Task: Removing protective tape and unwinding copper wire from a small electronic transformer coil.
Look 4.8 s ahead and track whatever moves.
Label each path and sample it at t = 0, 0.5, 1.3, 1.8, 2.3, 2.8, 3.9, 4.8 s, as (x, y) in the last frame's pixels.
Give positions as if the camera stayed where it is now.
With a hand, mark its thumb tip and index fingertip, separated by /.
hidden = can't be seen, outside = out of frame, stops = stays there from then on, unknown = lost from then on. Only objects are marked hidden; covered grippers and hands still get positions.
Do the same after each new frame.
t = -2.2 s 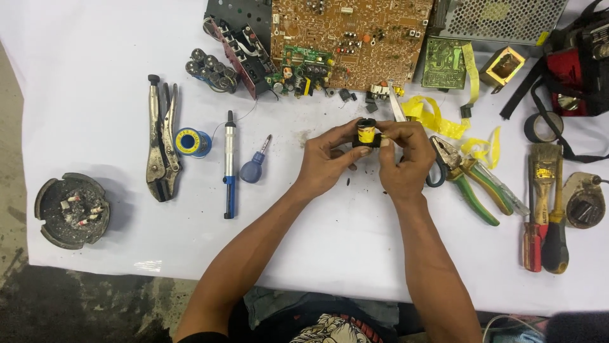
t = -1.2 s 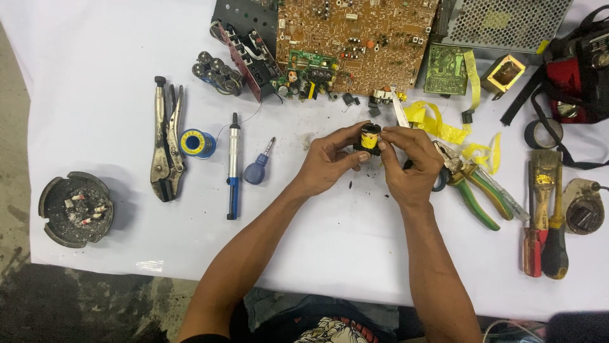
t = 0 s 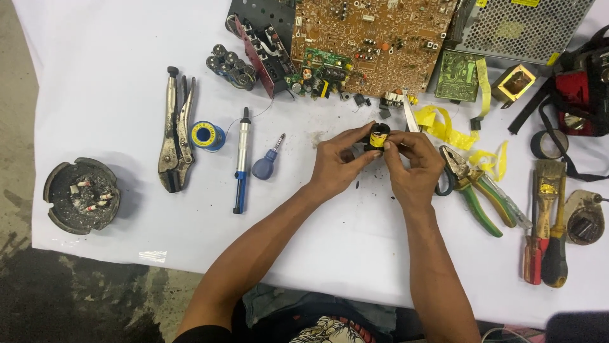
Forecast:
left hand: (378, 154)/(372, 124) (375, 152)/(369, 123) (371, 152)/(364, 132) (371, 154)/(366, 135) (374, 150)/(364, 118) (380, 158)/(381, 119) (383, 164)/(380, 124) (383, 165)/(380, 124)

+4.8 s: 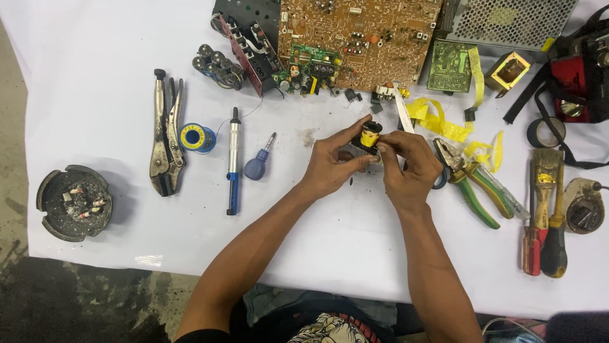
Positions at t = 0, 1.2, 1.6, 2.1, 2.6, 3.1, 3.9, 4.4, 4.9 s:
left hand: (375, 160)/(370, 118) (375, 166)/(372, 127) (376, 166)/(376, 124) (371, 143)/(376, 130) (367, 144)/(371, 130) stops
right hand: (384, 139)/(386, 137) (387, 143)/(387, 147) (386, 143)/(388, 148) (382, 145)/(384, 149) (381, 144)/(384, 149) (381, 146)/(384, 149) (382, 142)/(381, 137) (379, 142)/(381, 145) (378, 143)/(381, 149)

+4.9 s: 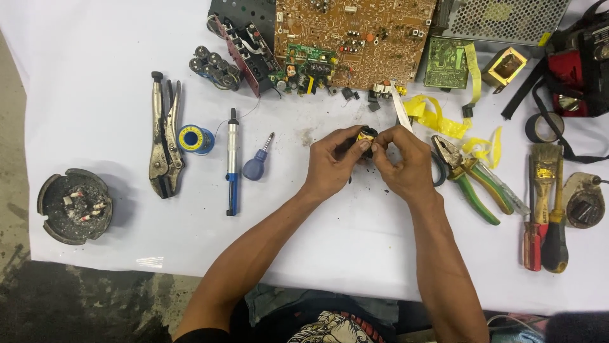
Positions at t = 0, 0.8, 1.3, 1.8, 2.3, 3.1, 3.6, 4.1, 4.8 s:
small black transformer coil with yellow tape: (365, 139) (366, 135) (380, 135) (371, 140) stops
left hand: (367, 143)/(367, 129) (371, 145)/(369, 121) (373, 156)/(367, 126) (369, 150)/(368, 137) (368, 144)/(365, 134) (374, 153)/(373, 143) (370, 152)/(373, 143) (371, 146)/(373, 135) (374, 150)/(373, 138)
right hand: (376, 142)/(379, 148) (382, 145)/(379, 121) (398, 134)/(398, 119) (386, 137)/(385, 129) (378, 145)/(378, 139) (381, 144)/(382, 149) (383, 144)/(384, 148) (382, 141)/(379, 137) (381, 146)/(377, 140)

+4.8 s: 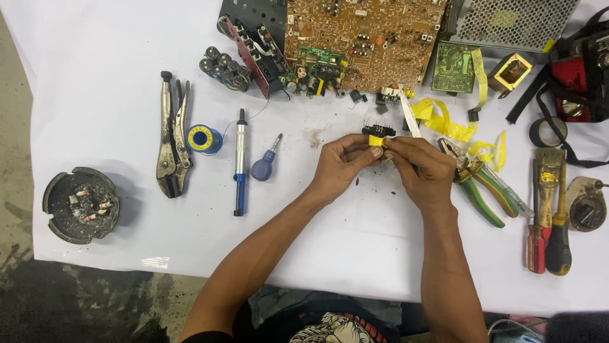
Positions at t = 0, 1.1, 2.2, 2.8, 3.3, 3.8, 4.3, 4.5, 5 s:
black-handled scissors: (416, 133) (416, 133) (416, 133) (416, 133) (416, 133) (416, 133) (416, 133) (419, 148) (422, 162)
left hand: (382, 151)/(381, 140) (374, 148)/(377, 146) (379, 146)/(379, 142) (379, 145)/(383, 141) (380, 150)/(381, 136) (375, 146)/(379, 135) (373, 143)/(377, 131) stops
right hand: (389, 148)/(386, 142) (388, 145)/(388, 147) (388, 144)/(388, 146) (389, 143)/(388, 144) (388, 140)/(387, 144) (388, 139)/(384, 141) (432, 182)/(442, 174) (426, 182)/(442, 169) (429, 192)/(445, 179)

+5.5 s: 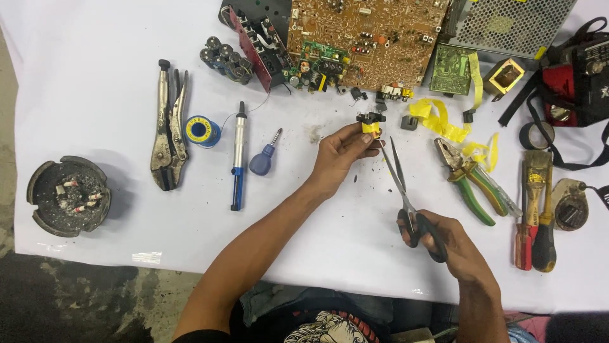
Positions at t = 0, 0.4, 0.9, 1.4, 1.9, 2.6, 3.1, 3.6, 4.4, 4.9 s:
small black transformer coil with yellow tape: (370, 125) (372, 126) (373, 127) (372, 129) (371, 128) (371, 129) (375, 133) stops
black-handled scissors: (405, 197) (407, 193) (402, 193) (396, 191) (392, 189) (392, 190) (398, 194) stops
left hand: (370, 138)/(374, 126) (372, 140)/(375, 128) (372, 141)/(376, 130) (367, 140)/(377, 131) (367, 138)/(377, 130) (368, 143)/(376, 128) (371, 147)/(378, 129) (375, 153)/(380, 137) stops
right hand: (427, 239)/(404, 236) (426, 233)/(406, 230) (399, 237)/(403, 219) (382, 236)/(407, 215) (379, 237)/(406, 213) (379, 230)/(392, 220) (383, 229)/(403, 244) (379, 218)/(413, 232) (378, 234)/(409, 243) (374, 230)/(408, 238)

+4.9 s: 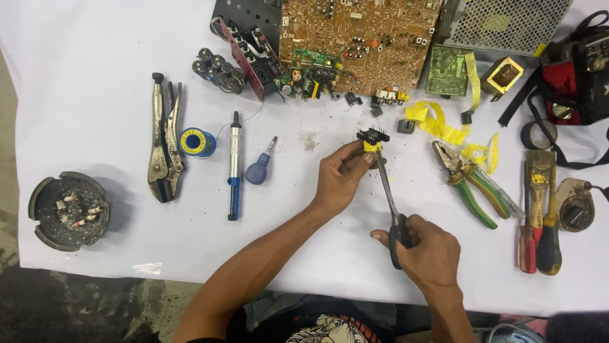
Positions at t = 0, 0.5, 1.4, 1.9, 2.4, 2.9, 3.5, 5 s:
black-handled scissors: (391, 202) (409, 199) (408, 204) (401, 203) (408, 203) (412, 201) (410, 202) (448, 183)
right hand: (374, 234)/(409, 243) (394, 223)/(428, 217) (392, 230)/(430, 237) (385, 225)/(422, 232) (394, 223)/(430, 232) (393, 224)/(425, 230) (397, 224)/(434, 232) (418, 216)/(459, 214)

